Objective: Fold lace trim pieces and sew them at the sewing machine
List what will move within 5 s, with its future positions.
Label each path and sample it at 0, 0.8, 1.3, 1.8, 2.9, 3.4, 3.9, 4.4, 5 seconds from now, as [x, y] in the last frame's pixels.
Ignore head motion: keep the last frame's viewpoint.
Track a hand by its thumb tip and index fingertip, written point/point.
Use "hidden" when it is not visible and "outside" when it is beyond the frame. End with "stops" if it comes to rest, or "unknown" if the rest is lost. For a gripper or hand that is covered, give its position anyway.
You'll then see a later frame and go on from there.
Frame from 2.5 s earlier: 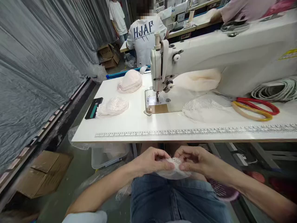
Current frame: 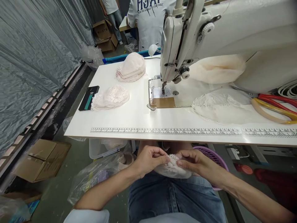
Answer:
white lace and mesh piece: [173, 167] [156, 114] [160, 106] [160, 96] [157, 90] [155, 87] [151, 89] [155, 119] [155, 134]
left hand: [173, 159]/[170, 162] [166, 100]/[163, 101] [158, 91]/[161, 94] unknown
right hand: [177, 164]/[180, 169] [176, 103]/[166, 105] [175, 104]/[164, 104] [171, 103]/[165, 98] [172, 103]/[166, 103] [170, 104]/[163, 98] [170, 103]/[164, 100] [163, 132]/[160, 120] [159, 126]/[163, 133]

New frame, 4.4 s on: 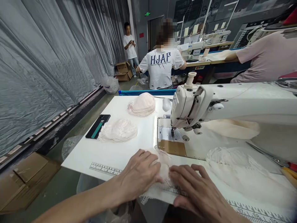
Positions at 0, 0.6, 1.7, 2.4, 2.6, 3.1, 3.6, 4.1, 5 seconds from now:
white lace and mesh piece: [163, 172] [166, 206] outside outside outside outside outside outside outside
left hand: [163, 175]/[160, 169] [170, 192]/[162, 188] outside outside outside outside outside outside outside
right hand: [174, 199]/[170, 175] [171, 196]/[175, 202] outside outside outside outside outside outside outside

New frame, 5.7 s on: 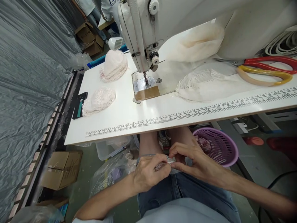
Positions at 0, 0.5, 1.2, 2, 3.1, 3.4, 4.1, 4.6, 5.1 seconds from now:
white lace and mesh piece: [167, 164] [176, 163] [171, 168] [170, 168] [167, 171] [168, 170] [170, 170] [169, 171] [165, 168]
left hand: [167, 166]/[169, 167] [163, 160]/[171, 162] [166, 160]/[162, 161] [165, 172]/[165, 164] [157, 171]/[164, 168] [164, 173]/[169, 166] [164, 166]/[166, 164] [166, 166]/[169, 162] [165, 165]/[168, 157]

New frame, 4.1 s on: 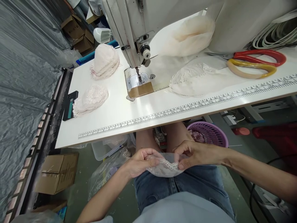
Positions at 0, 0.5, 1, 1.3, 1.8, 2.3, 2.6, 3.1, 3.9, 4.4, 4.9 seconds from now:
white lace and mesh piece: [166, 166] [165, 167] [161, 165] [160, 168] [162, 156] [163, 169] [164, 167] [166, 169] [168, 166] [172, 173] [173, 161]
left hand: [160, 163]/[162, 160] [161, 163]/[165, 158] [160, 162]/[163, 153] [159, 166]/[159, 159] [160, 155]/[159, 154] [172, 169]/[166, 168] [172, 169]/[168, 167] [175, 171]/[172, 168] [174, 162]/[168, 165] [184, 171]/[174, 173] [181, 154]/[178, 159]
right hand: [181, 171]/[178, 170] [177, 168]/[179, 169] [163, 162]/[167, 160] [166, 166]/[169, 168] [170, 152]/[171, 152] [162, 153]/[164, 161] [166, 152]/[167, 160] [169, 155]/[174, 162] [175, 160]/[175, 159] [178, 161]/[180, 172] [224, 146]/[210, 144]

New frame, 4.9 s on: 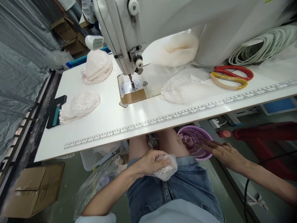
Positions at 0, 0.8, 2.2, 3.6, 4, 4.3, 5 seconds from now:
white lace and mesh piece: [166, 168] [161, 160] [160, 161] [160, 167] [158, 166] [157, 169] [154, 172]
left hand: [173, 161]/[170, 165] [159, 156]/[158, 157] [157, 155]/[155, 154] [161, 177]/[158, 168] [159, 170]/[155, 170] [156, 168]/[151, 169] [153, 171]/[152, 170]
right hand: [210, 149]/[198, 147] [165, 156]/[169, 161] [165, 160]/[168, 163] [167, 169]/[167, 170] [173, 174]/[171, 172] [172, 168]/[172, 170] [158, 167]/[163, 167]

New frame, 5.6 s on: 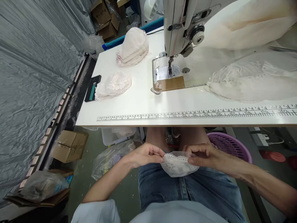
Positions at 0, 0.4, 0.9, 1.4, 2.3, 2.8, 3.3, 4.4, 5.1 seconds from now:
white lace and mesh piece: [178, 165] [178, 167] [196, 182] [184, 172] [172, 92] [165, 84] [162, 81] [158, 60] [165, 110]
left hand: [169, 162]/[169, 160] [181, 169]/[179, 163] [187, 175]/[185, 172] [190, 165]/[184, 163] [166, 81]/[173, 85] [159, 75]/[169, 73] [157, 75]/[166, 72] unknown
right hand: [187, 159]/[191, 166] [183, 163]/[187, 166] [194, 169]/[190, 171] [196, 159]/[184, 165] [184, 82]/[178, 90] [181, 73]/[173, 81] [178, 72]/[172, 72] [182, 71]/[174, 75] [174, 93]/[176, 96]

